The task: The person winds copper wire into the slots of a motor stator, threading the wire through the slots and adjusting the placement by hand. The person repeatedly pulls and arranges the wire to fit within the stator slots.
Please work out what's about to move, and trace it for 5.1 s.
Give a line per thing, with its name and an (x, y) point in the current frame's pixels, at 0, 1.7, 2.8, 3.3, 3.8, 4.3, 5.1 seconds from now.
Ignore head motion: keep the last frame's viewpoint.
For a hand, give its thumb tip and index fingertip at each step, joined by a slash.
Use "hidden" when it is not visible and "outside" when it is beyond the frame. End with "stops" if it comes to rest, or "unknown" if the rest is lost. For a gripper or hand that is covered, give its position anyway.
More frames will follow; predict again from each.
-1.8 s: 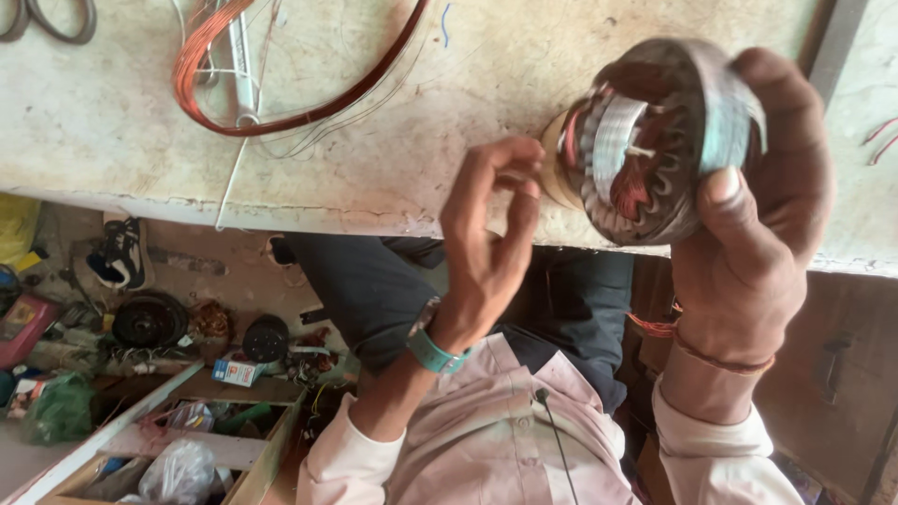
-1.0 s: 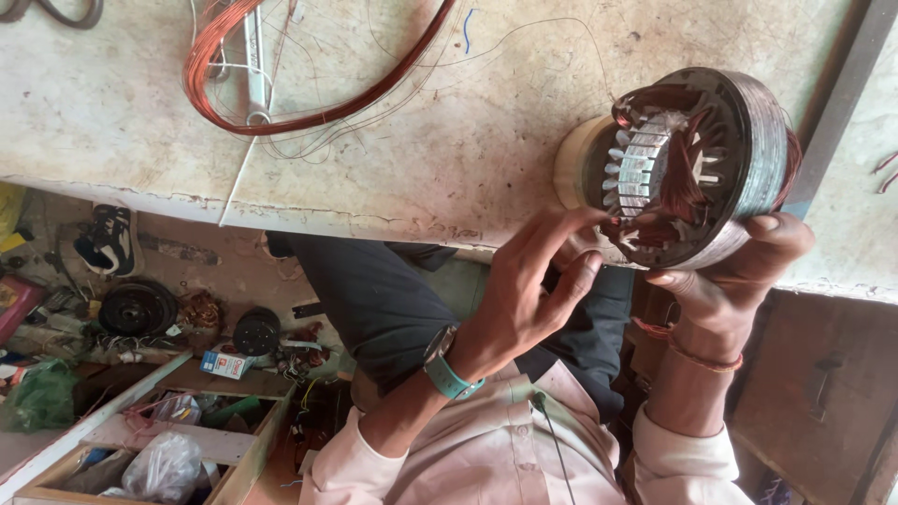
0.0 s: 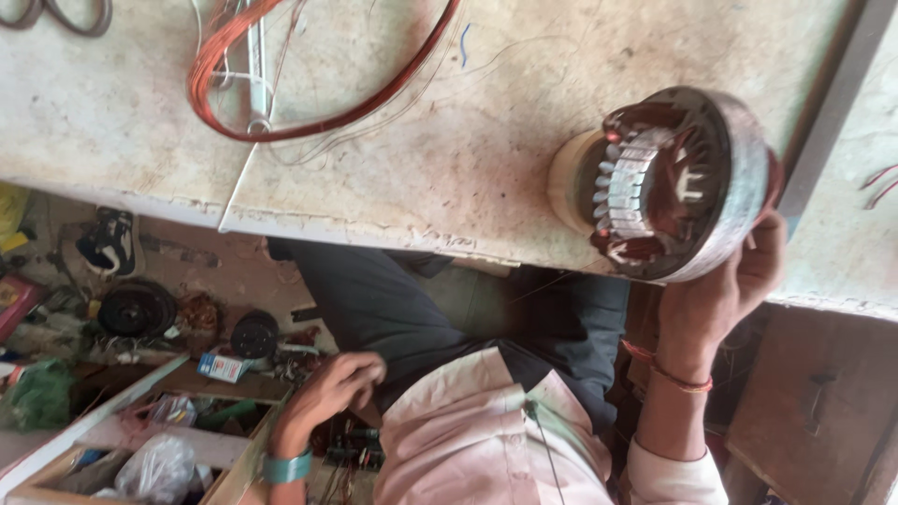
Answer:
copper wire coil: (323, 126) (434, 108) (424, 273) (408, 322) (430, 324) (467, 322) (467, 301)
left hand: (384, 366)/(378, 379) (347, 14)/(309, 3) (388, 307)/(398, 248) (236, 299)/(259, 315) (305, 320)/(312, 320) (331, 368)/(375, 287) (295, 260)/(345, 246)
right hand: (730, 217)/(736, 208) (800, 241)/(802, 239) (473, 332)/(470, 277) (553, 376)/(512, 321) (566, 336)/(552, 354) (636, 305)/(602, 325) (662, 284)/(627, 319)

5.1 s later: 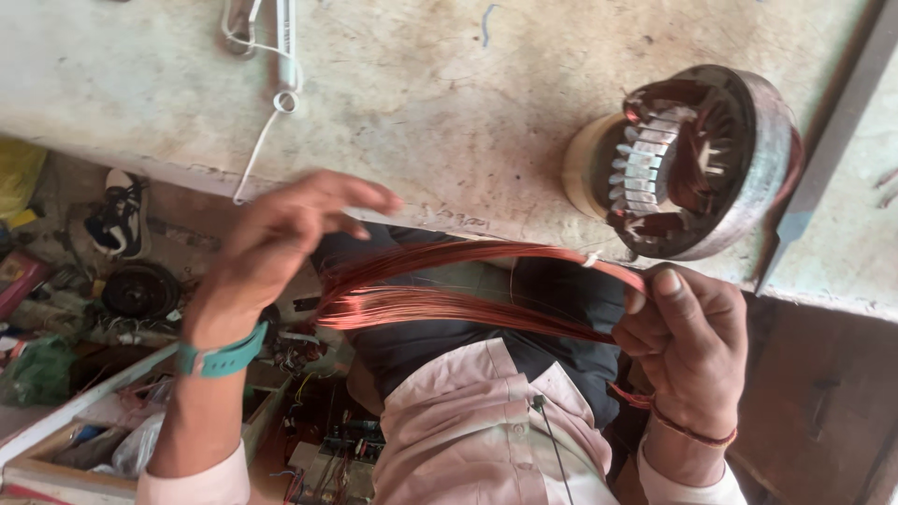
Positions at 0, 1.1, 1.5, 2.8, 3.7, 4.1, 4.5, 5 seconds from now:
copper wire coil: (477, 288) (460, 295) (445, 289) (413, 253) (467, 263) (456, 249) (478, 269) (491, 266)
left hand: (315, 229)/(362, 223) (16, 44)/(52, 37) (218, 72)/(214, 19) (467, 91)/(487, 115) (541, 109)/(509, 153) (549, 71)/(511, 123) (542, 159)/(562, 117) (374, 99)/(415, 58)
right hand: (674, 274)/(637, 309) (630, 299)/(596, 324) (631, 300)/(600, 331) (487, 401)/(489, 378) (534, 286)/(508, 313) (553, 284)/(499, 281) (553, 282)/(530, 299) (563, 288)/(539, 304)

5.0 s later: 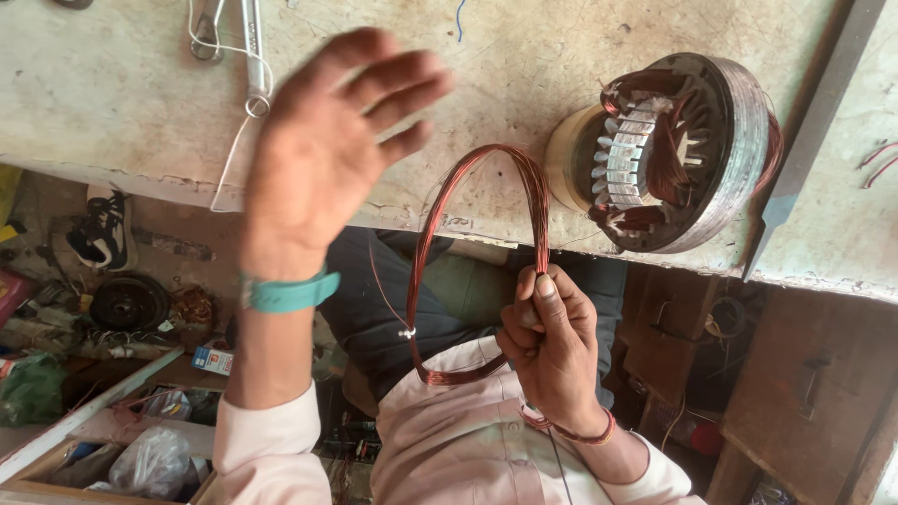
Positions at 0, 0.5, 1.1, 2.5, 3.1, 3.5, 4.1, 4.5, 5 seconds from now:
copper wire coil: (477, 264) (491, 254) (469, 232) (446, 158) (462, 175) (467, 175) (471, 172) (471, 163) (468, 171)
left hand: (344, 100)/(385, 55) (66, 156)/(106, 148) (365, 302)/(393, 337) (526, 222)/(568, 200) (536, 186)/(584, 159) (551, 211)/(601, 164) (555, 192)/(596, 160) (572, 201)/(578, 169) (567, 177)/(562, 158)
right hand: (549, 282)/(527, 299) (563, 278)/(540, 293) (561, 263)/(537, 280) (537, 283)/(519, 290) (545, 304)/(523, 320) (555, 302)/(535, 317) (561, 303)/(541, 319) (576, 281)/(536, 266) (578, 257)/(562, 269)

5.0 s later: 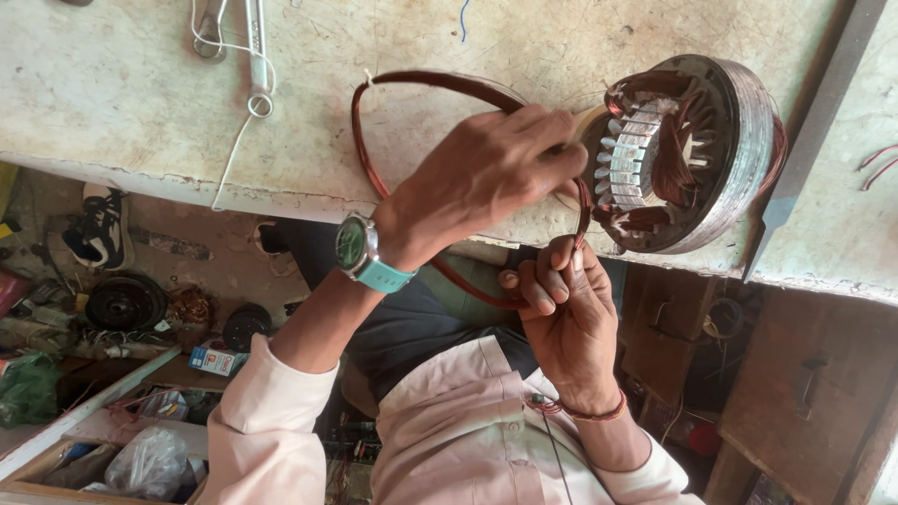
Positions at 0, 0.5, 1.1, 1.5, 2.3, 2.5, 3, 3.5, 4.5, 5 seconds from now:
motor stator: (688, 154) (688, 154) (701, 159) (710, 161) stops
copper wire coil: (470, 171) (489, 150) (498, 150) (505, 166) (539, 211) stops
left hand: (569, 178)/(564, 159) (579, 133)/(585, 120) (611, 131)/(603, 119) (600, 135)/(607, 127) (613, 163)/(617, 147) (607, 165)/(616, 145) (616, 151)/(616, 105) (619, 139)/(614, 130) (616, 140)/(597, 134) (625, 137)/(623, 104)
right hand: (579, 257)/(563, 270) (565, 283)/(540, 257) (678, 221)/(714, 165) (687, 205)/(704, 167) (674, 181)/(694, 157) (672, 174)/(701, 144) (674, 165)/(747, 119) (687, 184)/(767, 132) (681, 182)/(724, 131) (686, 194)/(759, 147)

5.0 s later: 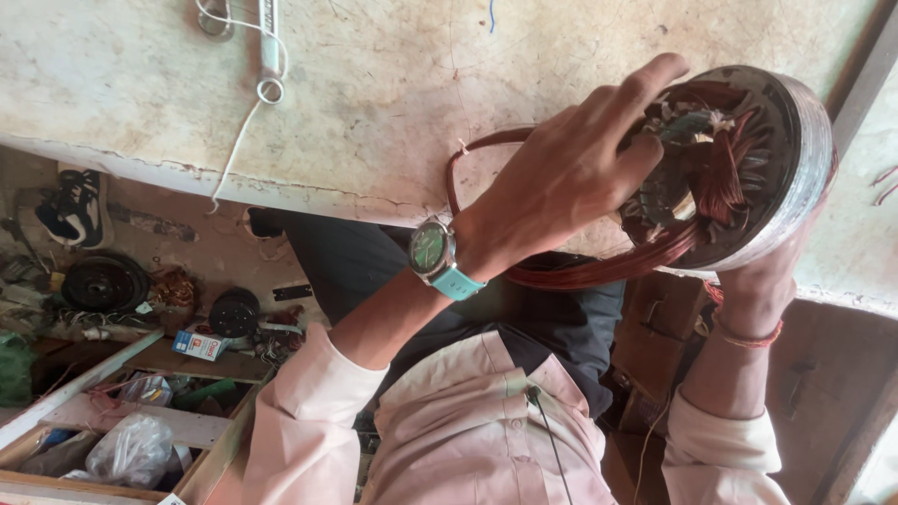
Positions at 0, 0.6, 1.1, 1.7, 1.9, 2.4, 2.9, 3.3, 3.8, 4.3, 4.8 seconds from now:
motor stator: (730, 168) (741, 166) (738, 169) (737, 170) (745, 170) (746, 175) (735, 176) (743, 169) (746, 179) (779, 217) (788, 228)
copper wire coil: (558, 210) (564, 207) (565, 211) (565, 214) (568, 208) (549, 191) (516, 113) (508, 129) (516, 131) (533, 150) (536, 157)
left hand: (649, 142)/(653, 109) (634, 142)/(614, 144) (646, 143)/(624, 145) (631, 147)/(632, 136) (627, 172)/(644, 133) (666, 295)/(636, 248) (525, 171)/(512, 164) (637, 194)/(669, 161) (623, 189)/(642, 171) (629, 219)/(640, 196) (645, 218)/(649, 193)
right hand: (699, 199)/(778, 157) (700, 194)/(718, 160) (694, 187)/(783, 134) (718, 191)/(765, 126) (738, 186)/(753, 137) (735, 191)/(778, 127) (703, 198)/(754, 138) (689, 200)/(732, 146) (713, 200)/(746, 142) (773, 233)/(747, 199) (749, 224)/(747, 190)

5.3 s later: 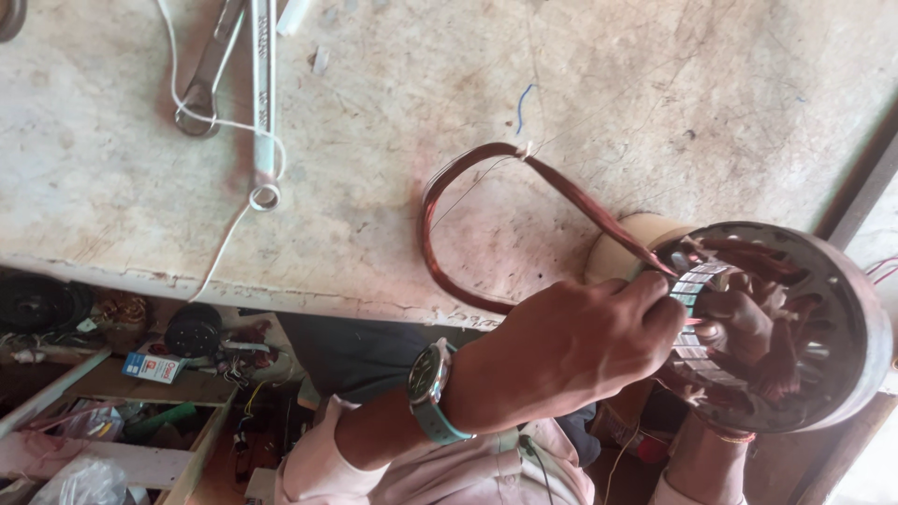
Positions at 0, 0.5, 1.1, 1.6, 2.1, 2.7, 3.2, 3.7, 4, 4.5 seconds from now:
motor stator: (775, 325) (762, 321) (751, 321) (792, 324) (785, 335) (756, 309) (766, 321) (797, 347) stops
copper wire coil: (530, 233) (522, 232) (516, 234) (532, 232) (531, 223) (547, 246) stops
white insulation paper strip: (293, 15) (293, 15) (293, 15) (293, 15) (293, 15) hidden hidden (453, 74) (626, 333) (635, 378)
left hand: (646, 325)/(642, 306) (656, 321)/(648, 296) (640, 325)/(646, 298) (639, 325)/(649, 301) (631, 314)/(637, 290) (386, 21)/outside outside (442, 26)/(463, 13) (628, 324)/(649, 297) (633, 389)/(658, 359)
right hand: (770, 321)/(748, 291) (756, 322)/(753, 273) (765, 352)/(756, 291) (733, 341)/(753, 246) (710, 324)/(721, 235) (741, 297)/(794, 245) (785, 282)/(780, 251) (843, 344)/(872, 342) (683, 406)/(769, 410) (650, 381)/(689, 380)

